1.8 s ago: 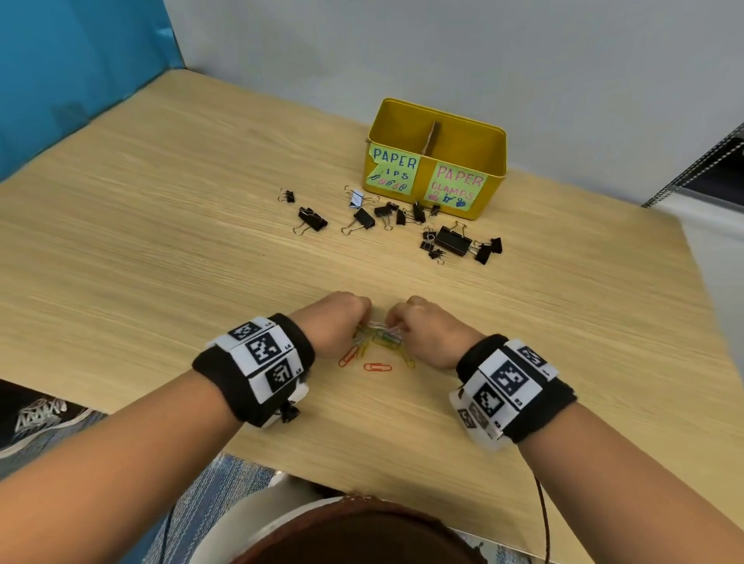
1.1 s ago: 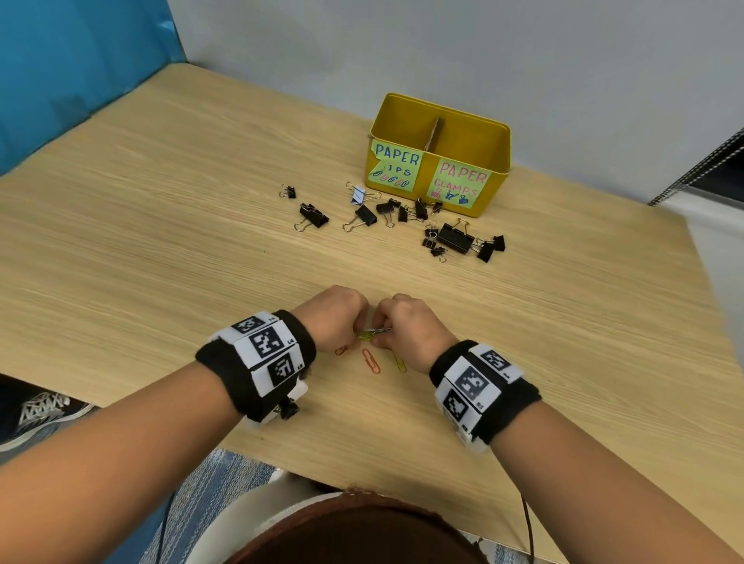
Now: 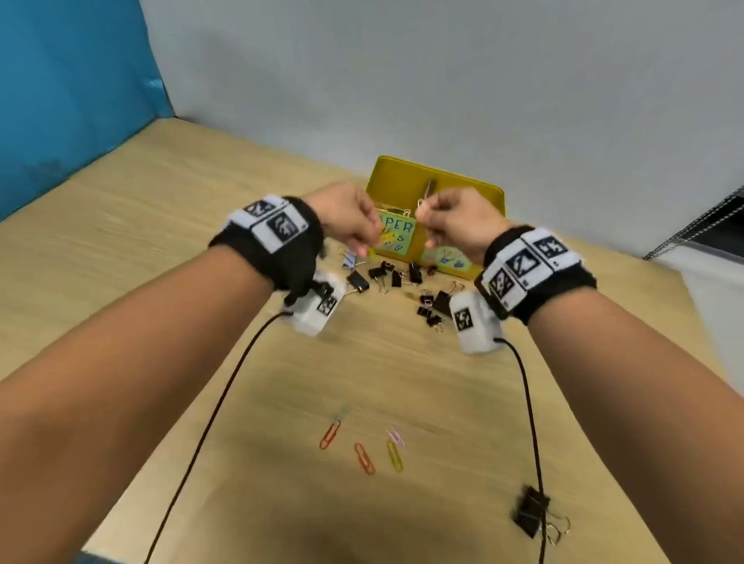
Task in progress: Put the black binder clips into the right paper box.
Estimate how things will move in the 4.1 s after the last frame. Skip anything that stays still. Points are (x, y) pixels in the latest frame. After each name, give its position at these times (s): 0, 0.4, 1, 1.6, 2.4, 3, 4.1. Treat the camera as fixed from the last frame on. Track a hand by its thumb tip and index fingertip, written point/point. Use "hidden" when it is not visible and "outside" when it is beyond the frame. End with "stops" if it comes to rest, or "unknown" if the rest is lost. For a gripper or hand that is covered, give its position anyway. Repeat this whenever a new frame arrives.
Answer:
red paper clip: (330, 435) (330, 435) (330, 435) (345, 434) (364, 433) hidden hidden
orange-red paper clip: (364, 458) (364, 458) (364, 458) (364, 458) (364, 458) (379, 485) (347, 402)
left hand: (378, 247)/(380, 238) (403, 175)/(398, 172) (328, 408)/(369, 386) (359, 454)/(418, 405) (365, 449)/(364, 429) (372, 491)/(380, 463) (342, 405)/(340, 389)
right hand: (415, 216)/(419, 219) (407, 171)/(407, 178) (438, 291)/(439, 294) (457, 297)/(438, 287) (432, 431)/(393, 416) (391, 434)/(390, 418) (401, 443)/(392, 433)

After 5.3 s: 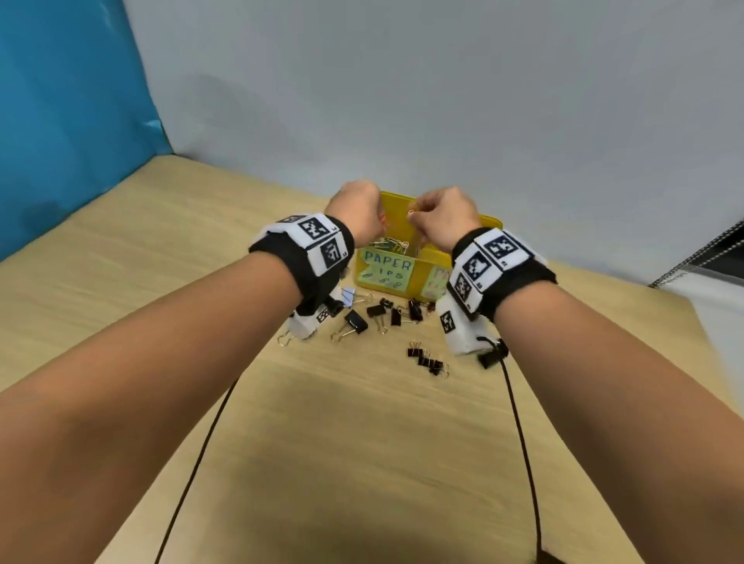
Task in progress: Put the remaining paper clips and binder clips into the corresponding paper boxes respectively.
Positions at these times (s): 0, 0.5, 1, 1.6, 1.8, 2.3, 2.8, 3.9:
medium black binder clip: (299, 325) (299, 325) (315, 334) (454, 229) hidden hidden hidden hidden
medium black binder clip: (356, 321) (356, 321) (359, 321) (481, 223) hidden hidden hidden hidden
medium black binder clip: (375, 310) (375, 310) (375, 310) (375, 310) (375, 310) (375, 310) (393, 406) (421, 268)
bunch of small black binder clips: (425, 361) (425, 361) (425, 361) (425, 361) (425, 361) (420, 356) (425, 383) (493, 261)
left hand: (383, 226)/(380, 224) (317, 313)/(305, 255) (315, 348)/(320, 326) (457, 245)/(465, 222) (470, 270)/(465, 224) (420, 379)/(418, 330) (402, 431)/(419, 363) (449, 282)/(451, 265)
right hand: (408, 213)/(408, 215) (357, 249)/(336, 238) (361, 334)/(348, 321) (474, 234)/(466, 208) (488, 250)/(480, 207) (422, 334)/(399, 310) (416, 405)/(413, 359) (475, 264)/(476, 251)

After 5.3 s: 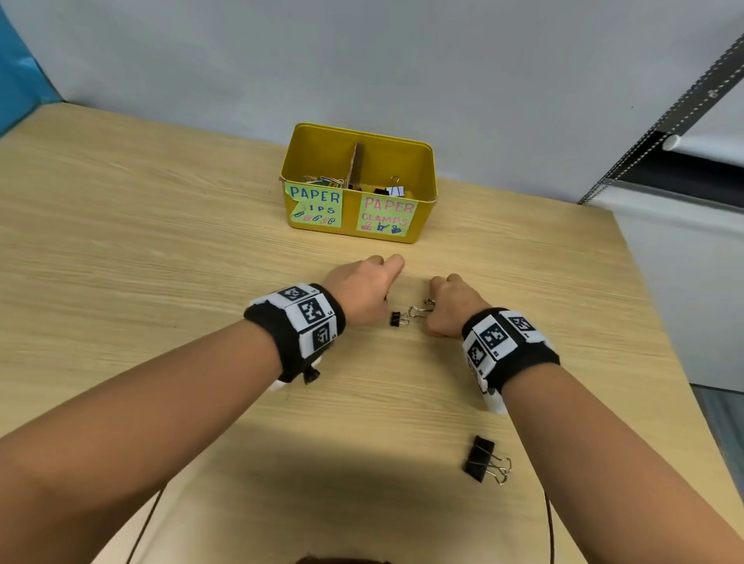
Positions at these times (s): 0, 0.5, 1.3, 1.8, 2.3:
large black binder clip: (425, 308) (452, 341) (445, 410) (462, 185) (384, 183)
small black binder clip: (396, 319) (401, 329) (402, 349) (405, 144) hidden
large black binder clip: (479, 458) (479, 458) (456, 437) (457, 221) (394, 187)
left hand: (381, 294)/(394, 274) (401, 332)/(402, 309) (409, 353)/(402, 334) (414, 149)/(405, 134) (377, 192)/(361, 155)
right hand: (432, 317)/(434, 292) (437, 358)/(455, 352) (446, 469)/(441, 407) (435, 213)/(450, 210) (380, 167)/(395, 148)

